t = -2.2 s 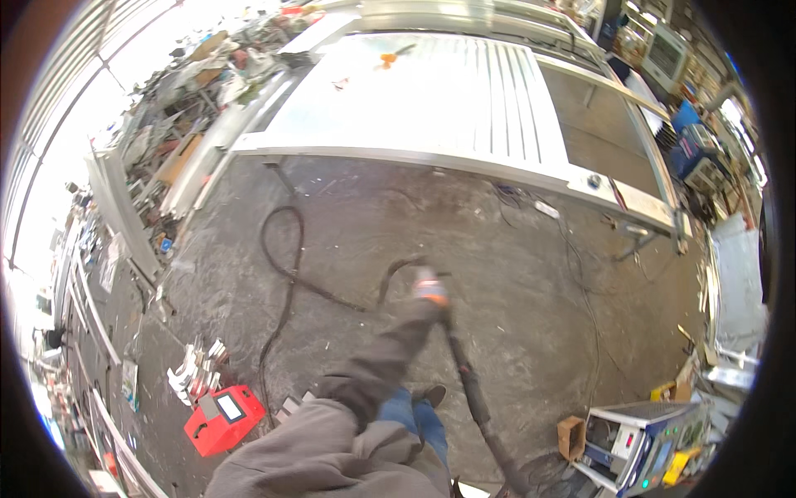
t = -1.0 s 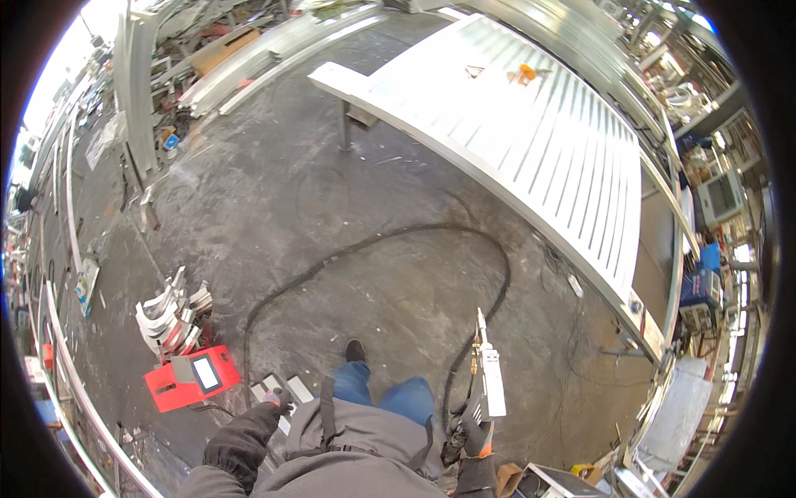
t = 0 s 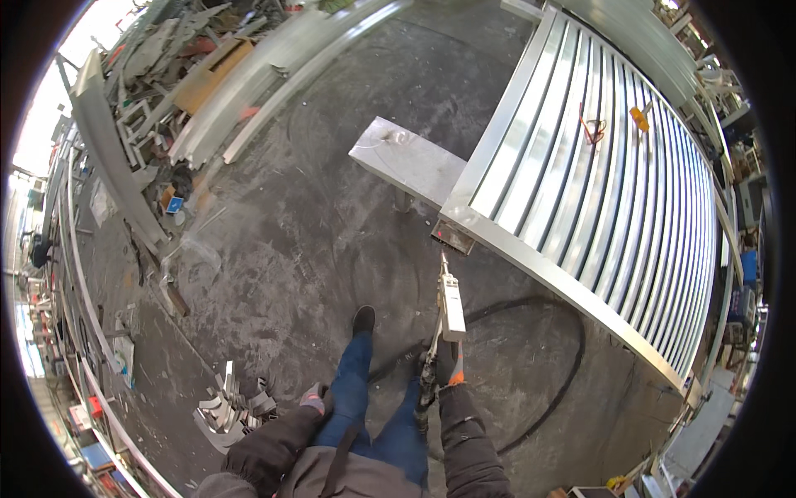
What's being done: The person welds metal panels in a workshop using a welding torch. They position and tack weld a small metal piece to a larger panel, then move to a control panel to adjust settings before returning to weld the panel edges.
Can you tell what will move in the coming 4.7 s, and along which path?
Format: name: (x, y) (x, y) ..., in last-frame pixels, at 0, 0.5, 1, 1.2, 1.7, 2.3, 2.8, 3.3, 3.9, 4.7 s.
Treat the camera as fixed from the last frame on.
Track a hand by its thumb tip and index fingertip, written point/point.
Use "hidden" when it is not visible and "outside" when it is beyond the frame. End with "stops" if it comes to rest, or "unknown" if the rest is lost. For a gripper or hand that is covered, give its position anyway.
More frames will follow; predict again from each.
silver handheld welding torch: (450, 306) (440, 293) (441, 288) (443, 287) (446, 291) (447, 298) (445, 301) (465, 342) (447, 335) (546, 392)
left hand: (331, 393)/(328, 387) (349, 391)/(348, 376) (350, 390)/(350, 377) (350, 390)/(350, 380) (350, 390)/(352, 379) (353, 391)/(352, 379) (353, 391)/(352, 379) (372, 301)/(366, 282) (421, 174)/(425, 156) (483, 237)/(495, 224)
right hand: (441, 335)/(438, 332) (425, 315)/(421, 318) (427, 308)/(417, 314) (431, 306)/(421, 311) (431, 313)/(421, 318) (432, 319)/(424, 323) (430, 321)/(421, 326) (439, 363)/(421, 359) (427, 341)/(413, 343) (508, 437)/(485, 431)

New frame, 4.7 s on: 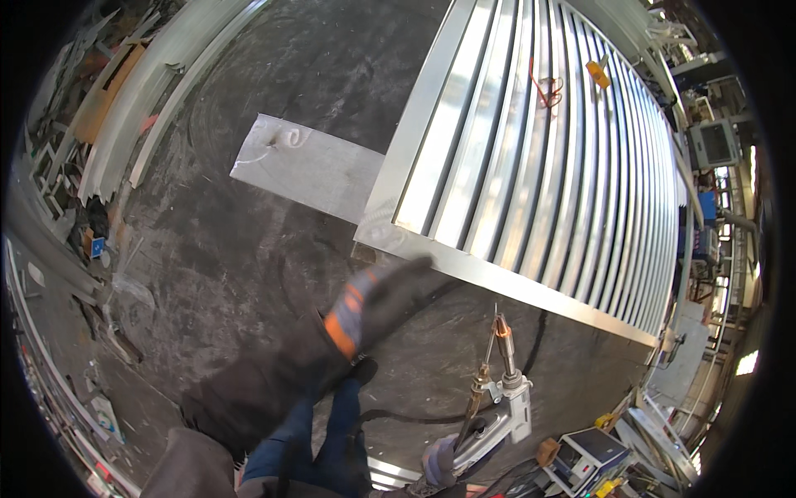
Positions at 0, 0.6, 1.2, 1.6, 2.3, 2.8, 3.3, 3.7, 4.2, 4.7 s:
silver handheld welding torch: (515, 405) (491, 423) (495, 444) (489, 444) (435, 404) (386, 322) (382, 323) (379, 321) (381, 317) (367, 322)
left hand: (415, 280)/(430, 253) (484, 431)/(506, 426) (474, 404)/(468, 394) (471, 403)/(453, 395) (375, 335)/(390, 336) (311, 419)/(309, 418) (311, 422)/(308, 421) (306, 420)/(305, 420) (296, 287)/(289, 262) (334, 154)/(326, 129)
right hand: (482, 454)/(456, 454) (431, 446)/(416, 460) (470, 459)/(423, 469) (469, 450)/(436, 434) (421, 435)/(386, 421) (374, 351)/(354, 357) (370, 349)/(352, 352) (369, 347)/(348, 352) (369, 343)/(358, 345) (353, 348)/(340, 349)

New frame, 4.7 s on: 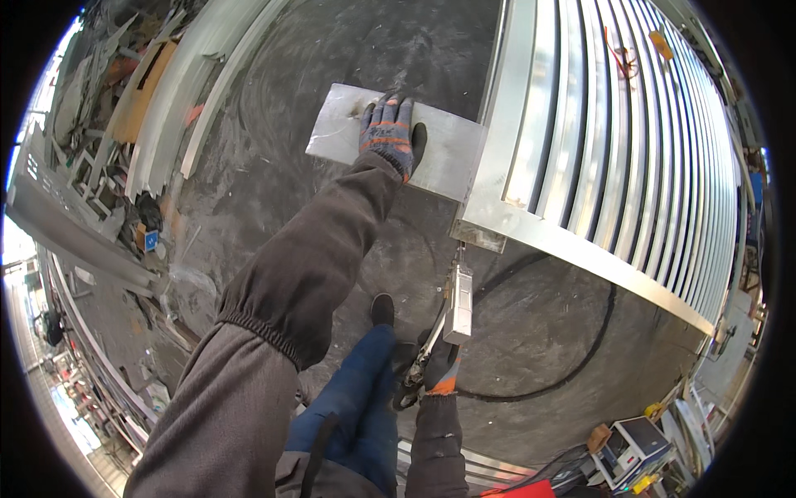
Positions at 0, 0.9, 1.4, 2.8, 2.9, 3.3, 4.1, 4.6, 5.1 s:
silver handheld welding torch: (459, 304) (453, 311) (458, 364) (547, 393) (561, 393) (571, 396) (461, 325) (454, 308) (452, 306)
right hand: (445, 333)/(429, 333) (435, 343)/(422, 343) (437, 384)/(417, 389) (508, 434)/(474, 420) (518, 442)/(483, 428) (533, 441)/(493, 435) (444, 359)/(425, 355) (433, 334)/(410, 334) (433, 332)/(411, 335)

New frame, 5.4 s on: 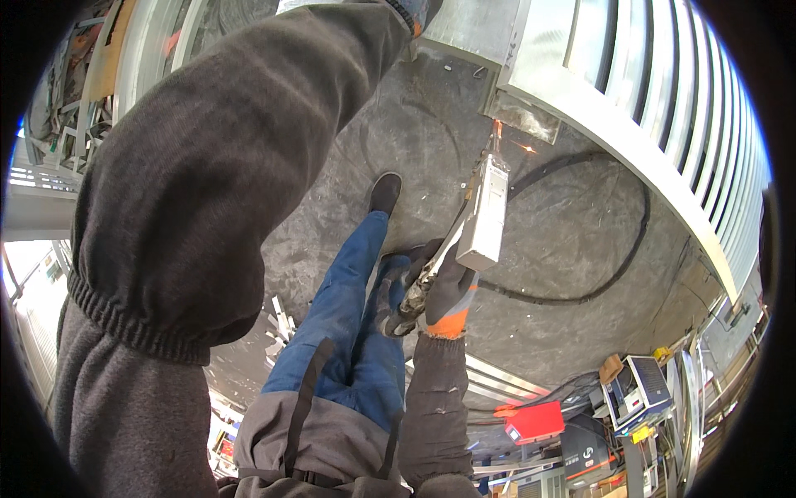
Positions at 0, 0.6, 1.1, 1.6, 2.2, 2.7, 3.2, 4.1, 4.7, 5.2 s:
silver handheld welding torch: (485, 212) (514, 307) (491, 282) (485, 272) outside outside outside (643, 482) (673, 394) (702, 322)
left hand: outside outside outside (402, 4)/outside unknown
right hand: (458, 246)/(434, 249) (474, 331)/(442, 307) (465, 287)/(434, 270) (451, 303)/(459, 281) (598, 483)/(623, 470) (594, 494)/(624, 490) outside/(623, 496) (624, 488)/(640, 461) (667, 418)/(665, 410) (687, 344)/(688, 335)

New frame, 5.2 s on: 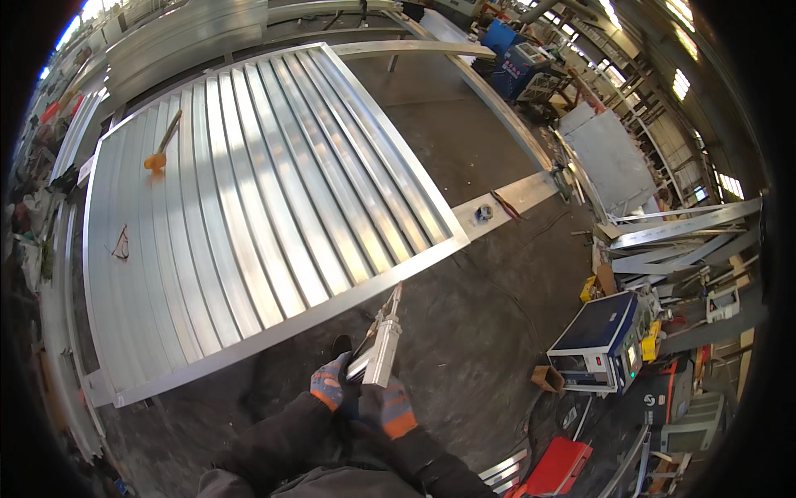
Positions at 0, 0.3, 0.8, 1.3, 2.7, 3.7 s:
silver handheld welding torch: (383, 351) (409, 304) (468, 323) (498, 328) (506, 324) (505, 331)
red-handled pliers: (505, 204) (505, 204) (499, 204) (500, 201) (473, 233) (475, 237)
left hand: (361, 384)/(350, 355) (411, 316)/(410, 306) (476, 325)/(470, 322) (503, 329)/(490, 329) (510, 325)/(494, 323) (511, 329)/(500, 328)
right hand: (368, 393)/(369, 384) (473, 324)/(474, 311) (501, 228)/(504, 212) (509, 217)/(511, 211) (500, 263)/(496, 265) (498, 272)/(494, 273)

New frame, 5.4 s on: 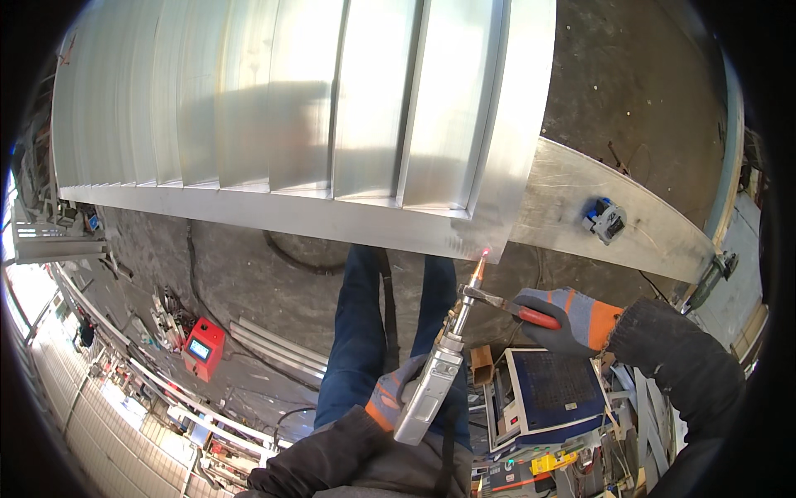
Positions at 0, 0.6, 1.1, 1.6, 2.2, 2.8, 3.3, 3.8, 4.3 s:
silver handheld welding torch: (430, 390) (428, 389) (427, 387) (433, 389) (431, 388) (494, 410) (502, 417) (471, 417) (470, 416)
red-handled pliers: (515, 309) (511, 310) (506, 308) (516, 312) (513, 312) (563, 352) (552, 407) (521, 402) (523, 393)
left hand: (435, 398)/(434, 361) (426, 393)/(429, 360) (429, 393)/(426, 355) (430, 389)/(421, 350) (422, 381)/(426, 355) (446, 424)/(447, 371) (419, 424)/(434, 405) (390, 432)/(403, 418) (390, 423)/(402, 402)
right hand: (525, 335)/(521, 316) (516, 334)/(510, 311) (508, 330)/(501, 310) (533, 338)/(525, 319) (522, 335)/(518, 319) (536, 380)/(529, 354) (525, 419)/(528, 391) (484, 416)/(489, 389) (497, 401)/(497, 384)

